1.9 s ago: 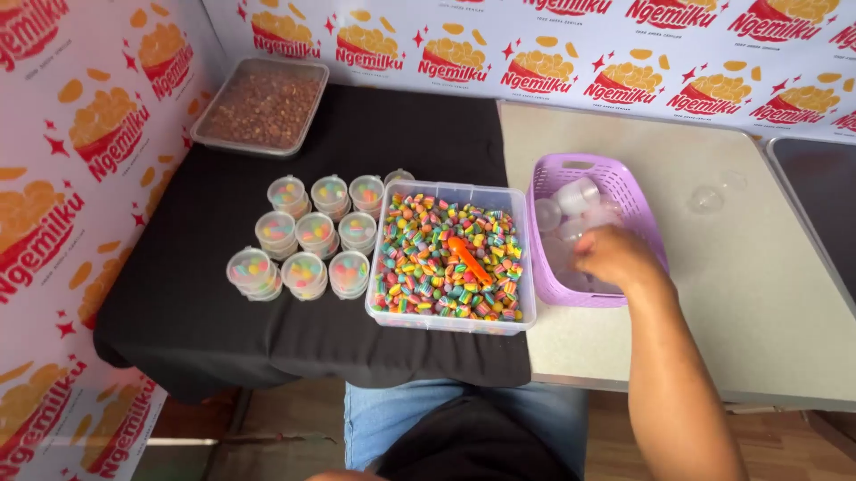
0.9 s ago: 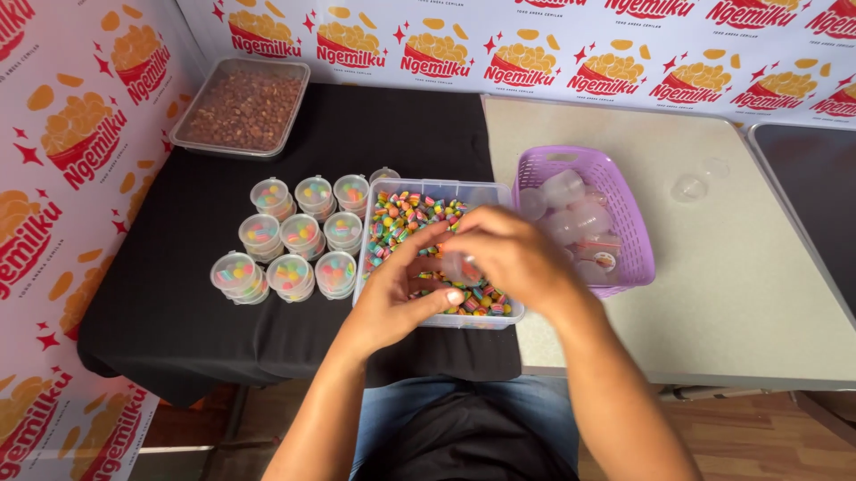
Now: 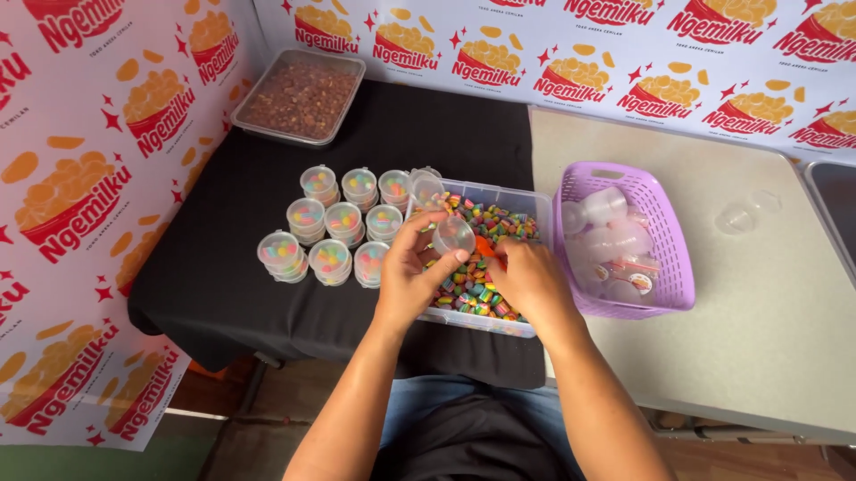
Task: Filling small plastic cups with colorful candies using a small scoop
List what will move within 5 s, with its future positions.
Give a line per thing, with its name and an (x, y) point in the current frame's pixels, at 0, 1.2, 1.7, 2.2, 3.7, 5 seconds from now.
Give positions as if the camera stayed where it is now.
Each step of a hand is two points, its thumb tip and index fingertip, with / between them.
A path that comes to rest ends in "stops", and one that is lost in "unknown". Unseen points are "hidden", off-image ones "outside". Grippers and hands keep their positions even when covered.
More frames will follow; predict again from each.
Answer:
small clear plastic cup with hinged lid: (453, 237) (451, 241) (448, 240) (444, 240) (444, 236) (467, 257)
small orange scoop: (488, 251) (498, 280) (503, 287) (509, 272) (487, 270) (489, 268)
left hand: (464, 254)/(442, 214) (462, 254)/(446, 221) (457, 255)/(438, 214) (452, 253)/(440, 212) (459, 257)/(436, 211) (476, 288)/(468, 231)
right hand: (487, 261)/(495, 262) (508, 275)/(506, 268) (522, 276)/(509, 273) (531, 266)/(519, 264) (515, 260)/(496, 258) (519, 260)/(502, 255)

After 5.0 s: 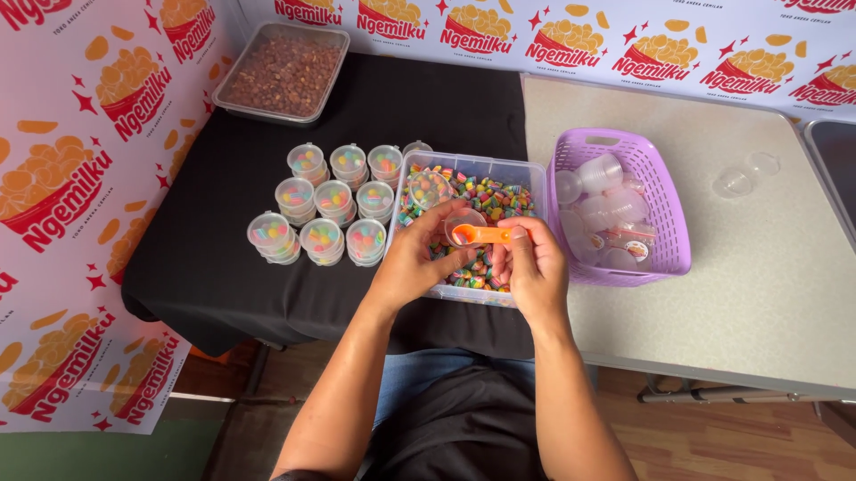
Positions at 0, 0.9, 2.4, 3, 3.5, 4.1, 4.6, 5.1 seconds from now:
small orange scoop: (487, 235) (487, 230) (535, 243) (530, 240) (515, 231) (493, 241) stops
left hand: (474, 258)/(465, 200) (475, 256)/(464, 198) (468, 247)/(446, 194) (469, 248)/(446, 195) (472, 258)/(458, 200) stops
right hand: (518, 228)/(500, 223) (506, 238)/(498, 227) (541, 245)/(539, 234) (543, 243)/(543, 231) (534, 242)/(536, 225) (506, 249)/(507, 230) (504, 251)/(500, 236) (505, 254)/(500, 241)

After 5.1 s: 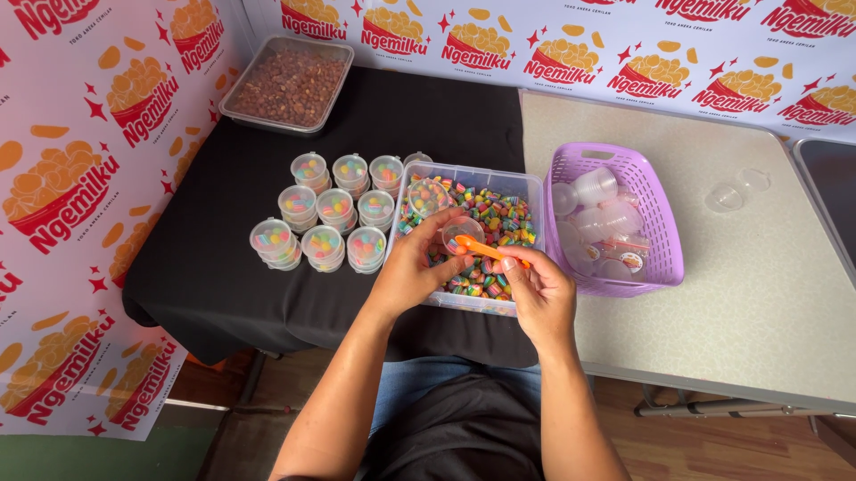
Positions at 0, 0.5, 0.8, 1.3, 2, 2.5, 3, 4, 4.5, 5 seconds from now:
small clear plastic cup with hinged lid: (463, 237) (462, 236) (460, 234) (461, 244) (459, 238) (447, 229) (428, 215) (431, 222) (432, 225) (442, 234)
small orange scoop: (488, 251) (514, 236) (516, 234) (514, 236) (529, 204) (516, 200) (486, 185) (495, 192) (494, 212) (489, 228)
left hand: (470, 264)/(462, 207) (468, 264)/(463, 207) (468, 262)/(462, 202) (459, 271)/(474, 214) (459, 266)/(469, 212) (452, 255)/(454, 201) (433, 238)/(428, 192) (436, 247)/(429, 200) (439, 248)/(431, 196) (449, 259)/(448, 211)
right hand: (503, 260)/(499, 248) (530, 253)/(529, 234) (532, 253)/(533, 232) (530, 253)/(531, 232) (538, 214)/(539, 196) (522, 203)/(514, 193) (495, 183)/(483, 178) (517, 181)/(506, 182) (524, 210)/(511, 204) (518, 225)/(508, 216)

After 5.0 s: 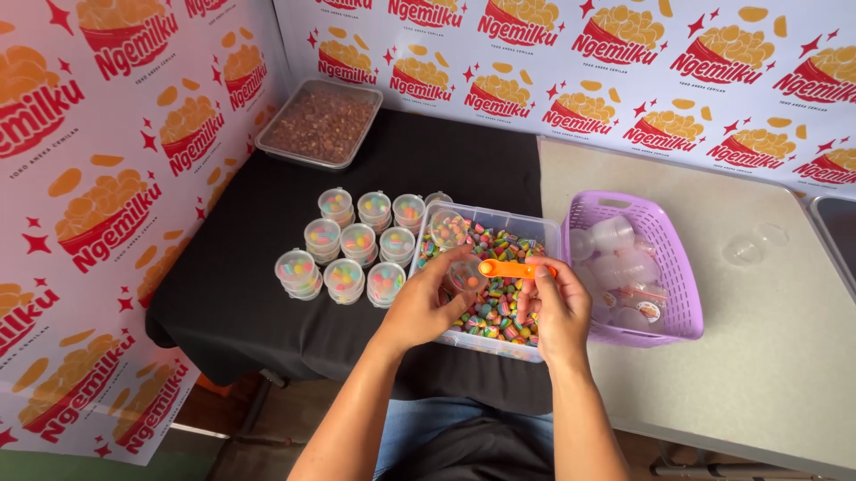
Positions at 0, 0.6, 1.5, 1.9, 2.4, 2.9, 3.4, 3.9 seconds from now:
small orange scoop: (512, 270) (501, 277) (520, 265) (538, 253) (511, 230) (503, 233) (501, 235) (495, 238)
left hand: (473, 299)/(474, 251) (477, 301)/(481, 251) (474, 297)/(476, 249) (465, 283)/(461, 236) (461, 285)/(454, 238) stops
right hand: (541, 268)/(530, 258) (524, 276)/(513, 266) (543, 275)/(533, 261) (559, 260)/(553, 246) (530, 224)/(517, 220) (518, 231)/(505, 228) stops

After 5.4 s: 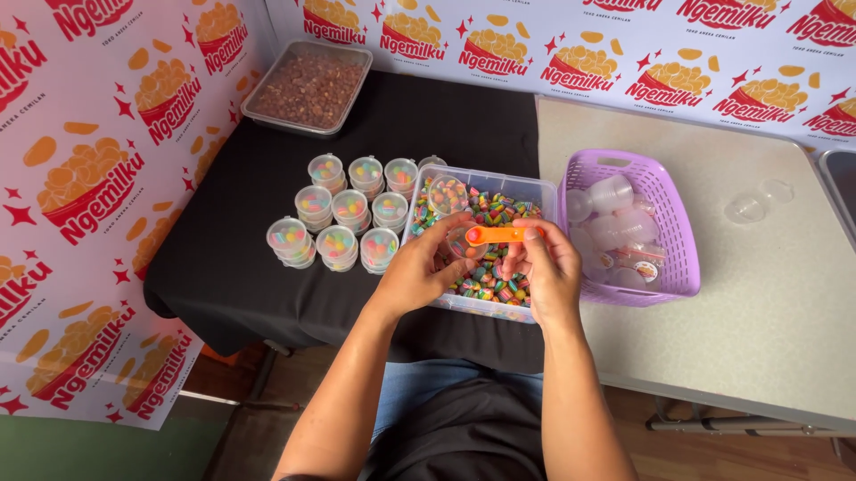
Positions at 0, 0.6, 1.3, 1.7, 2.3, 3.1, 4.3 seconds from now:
small clear plastic cup with hinged lid: (465, 242) (464, 244) (458, 236) (462, 238) (457, 229) (457, 227) (447, 221)
small orange scoop: (499, 235) (491, 239) (524, 217) (522, 220) (527, 190) (513, 209) (492, 195)
left hand: (470, 268)/(470, 218) (476, 264)/(476, 212) (461, 252)/(459, 211) (469, 262)/(464, 207) (462, 253)/(456, 199) (464, 253)/(459, 197) (452, 245)/(438, 191)
right hand: (531, 230)/(519, 221) (517, 237)/(506, 227) (552, 232)/(541, 215) (550, 230)/(542, 215) (543, 187)/(535, 179) (525, 193)/(519, 195) (503, 185)/(495, 185)

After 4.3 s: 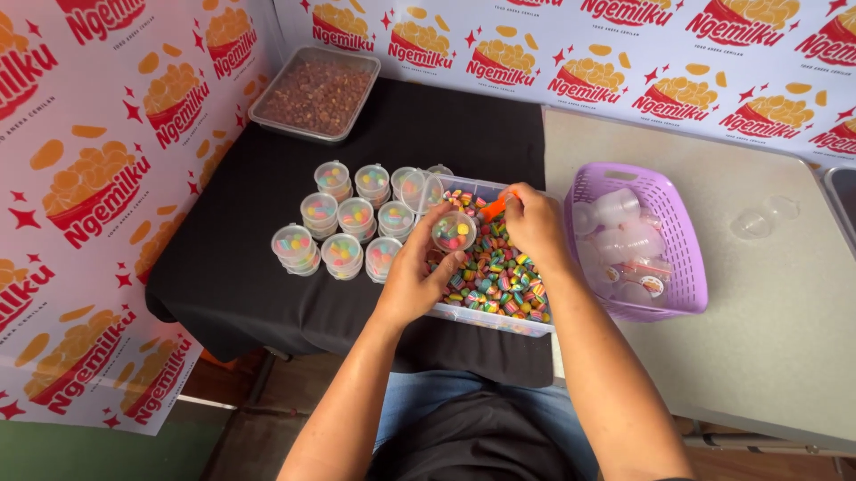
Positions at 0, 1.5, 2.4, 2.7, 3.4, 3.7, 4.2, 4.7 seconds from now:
small clear plastic cup with hinged lid: (453, 232) (453, 236) (456, 240) (458, 245) (461, 250) stops
small orange scoop: (498, 206) (487, 203) (507, 205) (499, 227) (490, 239) (487, 240) (484, 246) (500, 257)
left hand: (459, 257)/(446, 203) (464, 261)/(450, 207) (466, 261)/(453, 207) (470, 275)/(460, 218) (473, 275)/(462, 219) (474, 275)/(463, 219) (476, 276)/(467, 220) (471, 273)/(441, 195)
right hand: (509, 196)/(501, 195) (507, 198)/(493, 195) (535, 201)/(520, 198) (533, 222)/(516, 218) (520, 237)/(506, 230) (519, 237)/(505, 230) (513, 242)/(500, 238) (508, 268)/(503, 257)

